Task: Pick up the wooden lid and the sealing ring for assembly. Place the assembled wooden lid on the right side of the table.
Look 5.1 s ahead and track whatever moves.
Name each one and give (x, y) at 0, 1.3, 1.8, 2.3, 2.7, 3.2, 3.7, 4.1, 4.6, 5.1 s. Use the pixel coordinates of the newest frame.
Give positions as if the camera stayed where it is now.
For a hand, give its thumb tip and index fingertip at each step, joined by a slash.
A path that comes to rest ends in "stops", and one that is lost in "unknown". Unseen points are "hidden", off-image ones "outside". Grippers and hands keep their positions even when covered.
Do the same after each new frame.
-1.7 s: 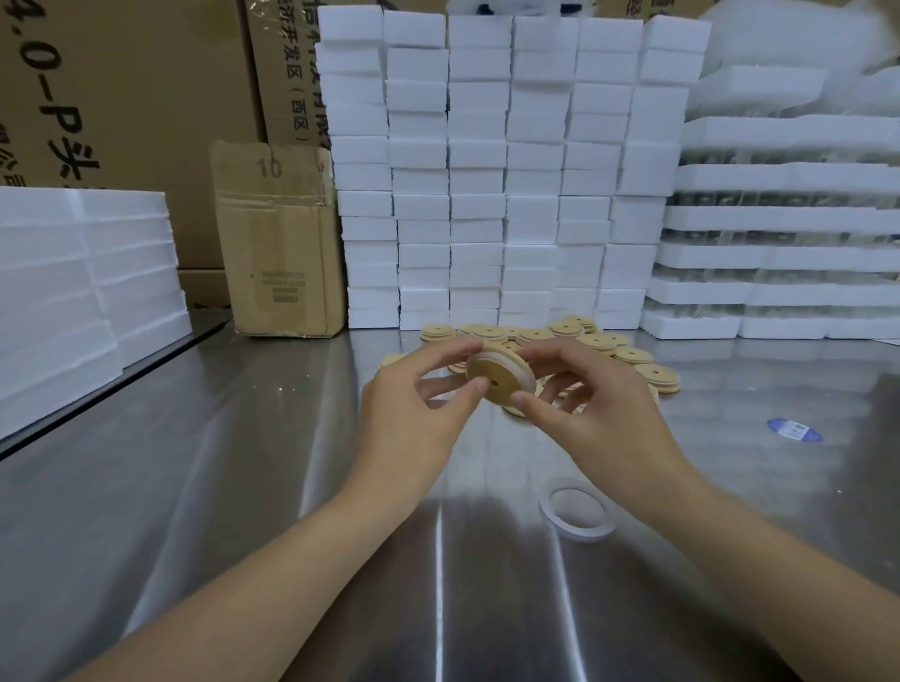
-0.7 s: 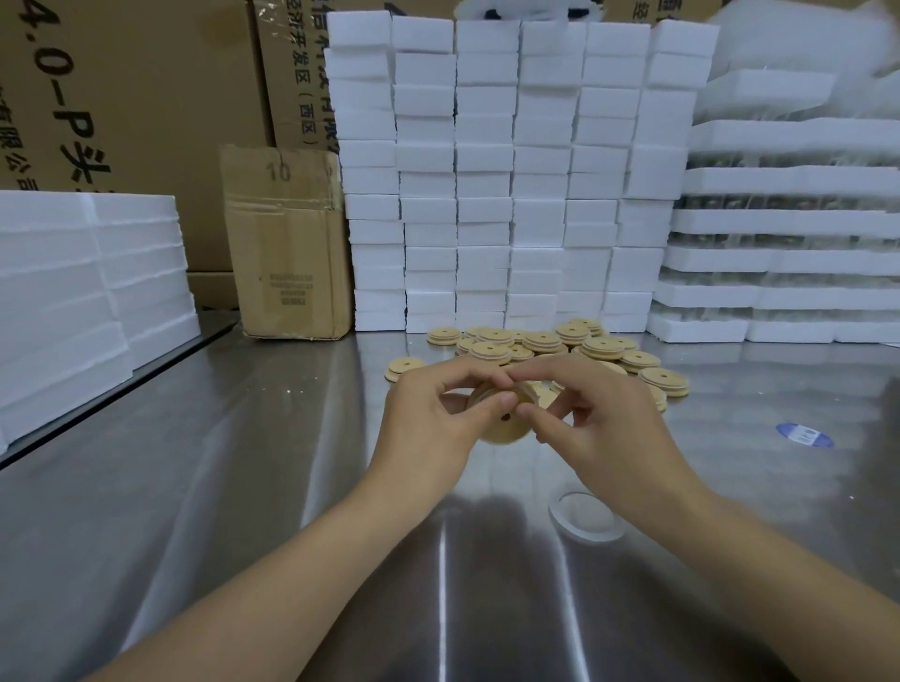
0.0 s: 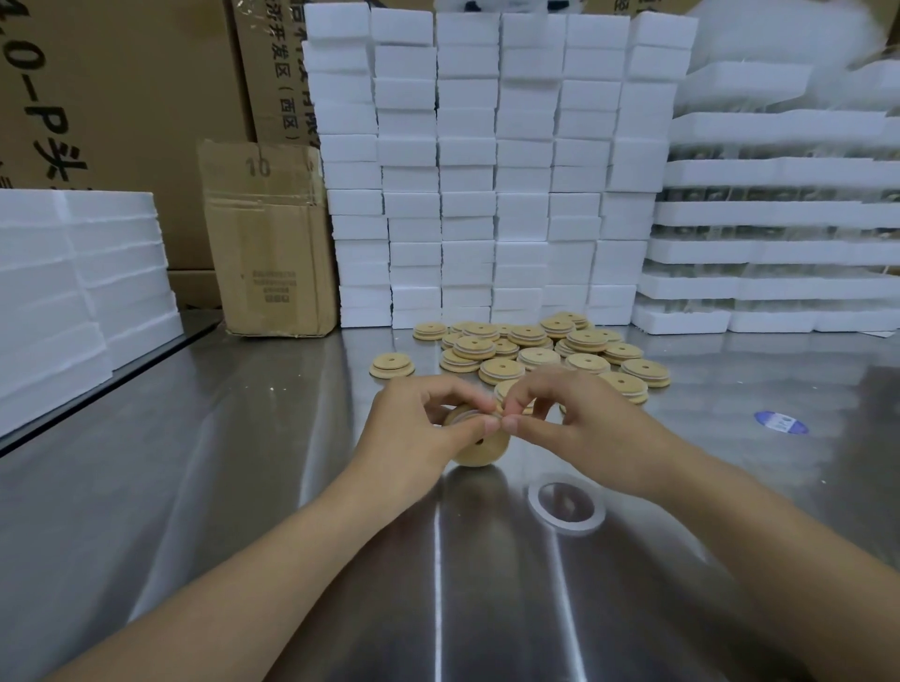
round wooden lid with fitted seal: (477, 437) (486, 400) (490, 380) (598, 381) (570, 369) (540, 344) stops
round wooden lid: (392, 366) (392, 366) (392, 366) (392, 366) (392, 366) (402, 364) (401, 370) (449, 400) (499, 422) (505, 421)
translucent white sealing ring: (567, 503) (567, 503) (567, 503) (567, 503) (567, 503) (567, 503) (567, 504) (512, 504) (502, 434) (505, 423)
left hand: (494, 423)/(492, 409) (466, 399)/(474, 374) (466, 375)/(457, 374) (458, 392)/(465, 393) (455, 392)/(462, 392) (407, 375)/(399, 346) (419, 373)/(402, 354) (488, 402)/(457, 372) (505, 405)/(505, 372) (500, 412)/(507, 353)
right hand: (504, 423)/(512, 429) (504, 424)/(503, 404) (491, 442)/(493, 347) (584, 394)/(604, 360) (578, 394)/(582, 359) (565, 411)/(562, 374) (541, 476)/(537, 469) (508, 472)/(513, 472) (511, 398)/(508, 399) (512, 392)/(516, 398)

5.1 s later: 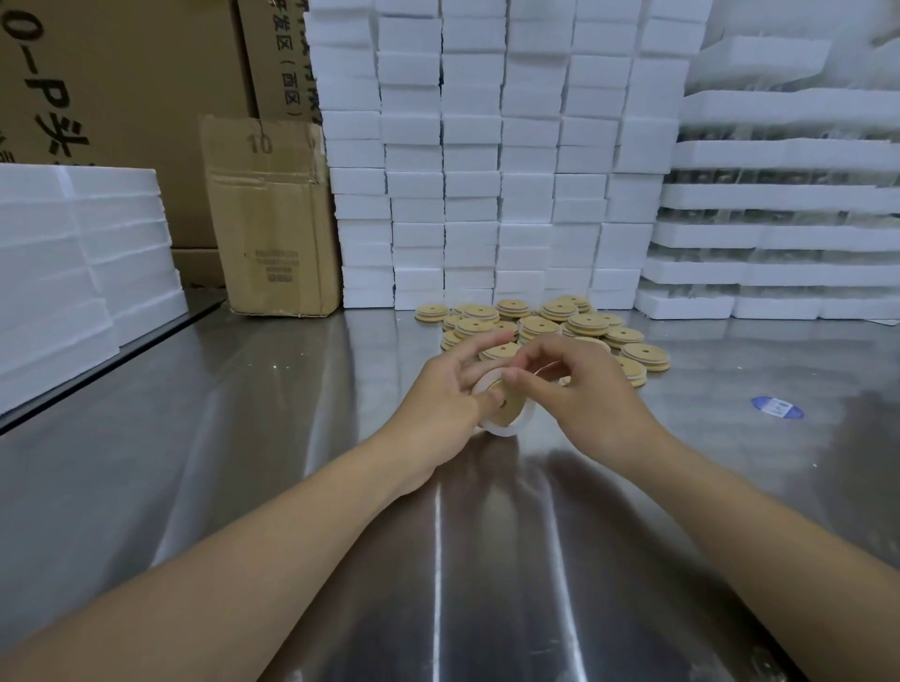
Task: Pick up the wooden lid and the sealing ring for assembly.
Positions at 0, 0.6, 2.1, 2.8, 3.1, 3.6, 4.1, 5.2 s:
left hand: (498, 392)/(506, 334) (484, 381)/(483, 372) (473, 386)/(473, 384) (470, 397)/(468, 390) (466, 403)/(464, 397) (482, 390)/(476, 382) (481, 391)/(479, 384) (474, 393)/(474, 386)
right hand: (509, 373)/(513, 378) (521, 372)/(523, 381) (523, 373)/(525, 389) (521, 379)/(529, 392) stops

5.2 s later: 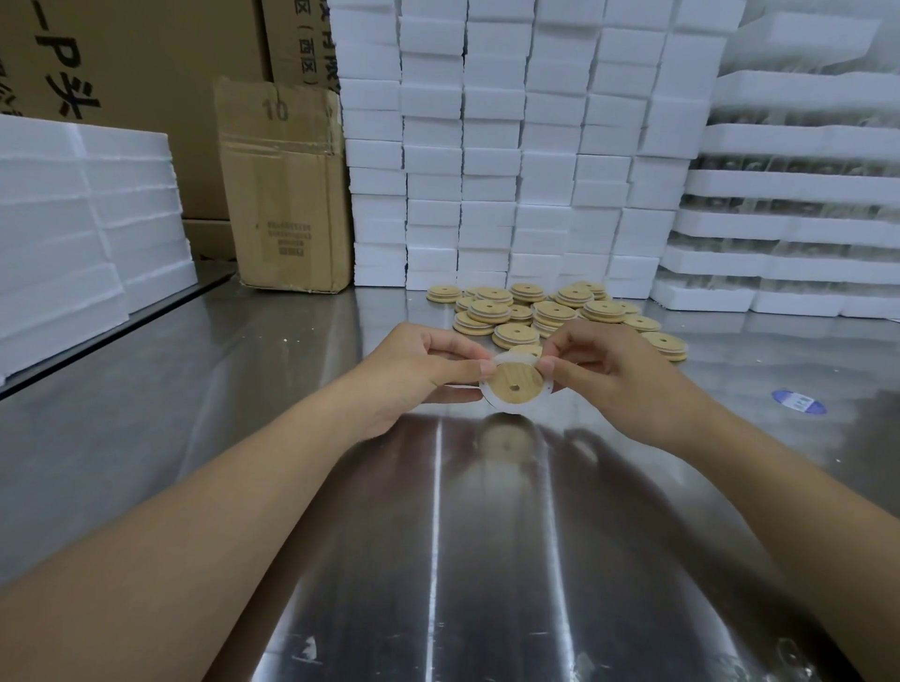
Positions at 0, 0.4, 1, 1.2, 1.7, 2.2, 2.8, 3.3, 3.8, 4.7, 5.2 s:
round wooden lid: (516, 384) (512, 384) (519, 388) (525, 389) (525, 389) (527, 388) (523, 379) (515, 376) (504, 373) (505, 361) (501, 381)
translucent white sealing ring: (516, 384) (512, 383) (519, 395) (525, 398) (525, 393) (527, 391) (523, 380) (515, 376) (504, 373) (505, 361) (501, 380)
left hand: (491, 372)/(491, 365) (492, 383)/(486, 370) (521, 380)/(516, 377) (522, 378)/(515, 378) (515, 370)/(512, 369) (510, 372)/(508, 366) (503, 368)/(500, 361) (494, 361)/(507, 335) (482, 364)/(492, 354) (508, 371)/(500, 351) (519, 367)/(519, 352)
right hand: (544, 364)/(550, 373) (539, 365)/(546, 374) (530, 382)/(529, 357) (532, 385)/(530, 367) (542, 374)/(548, 376) (548, 369)/(552, 376) (552, 372)/(559, 383) (544, 380)/(550, 393) (535, 388)/(539, 397) (533, 365)/(537, 379) (524, 365)/(535, 374)

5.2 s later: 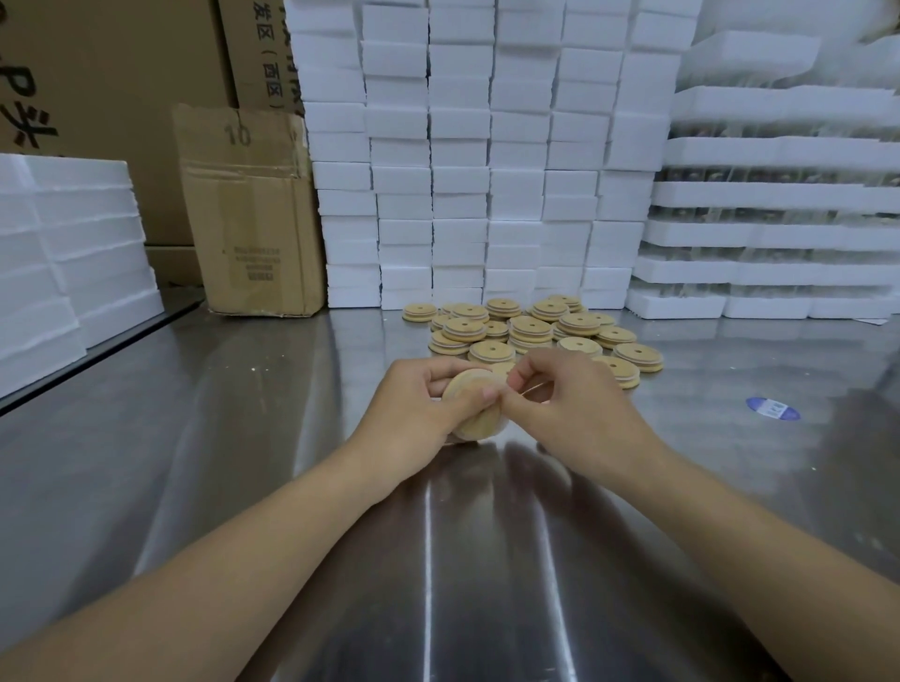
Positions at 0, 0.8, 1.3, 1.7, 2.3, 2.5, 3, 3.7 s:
round wooden lid: (474, 405) (460, 392) (457, 387) (482, 362) (491, 374) (486, 382) (487, 393) (495, 363)
translucent white sealing ring: (474, 404) (460, 392) (458, 387) (484, 359) (491, 370) (486, 379) (487, 390) (496, 363)
left hand: (491, 389)/(492, 374) (491, 382)/(481, 364) (477, 366)/(481, 361) (480, 361)/(473, 333) (481, 374)/(487, 340) (490, 376)/(489, 354) (483, 389)/(483, 367) (476, 333)/(505, 359)
right hand: (496, 388)/(508, 396) (486, 395)/(501, 412) (498, 379)/(502, 392) (490, 388)/(499, 372) (506, 364)/(481, 340) (505, 371)/(498, 362) (553, 316)/(539, 319) (496, 389)/(503, 346)

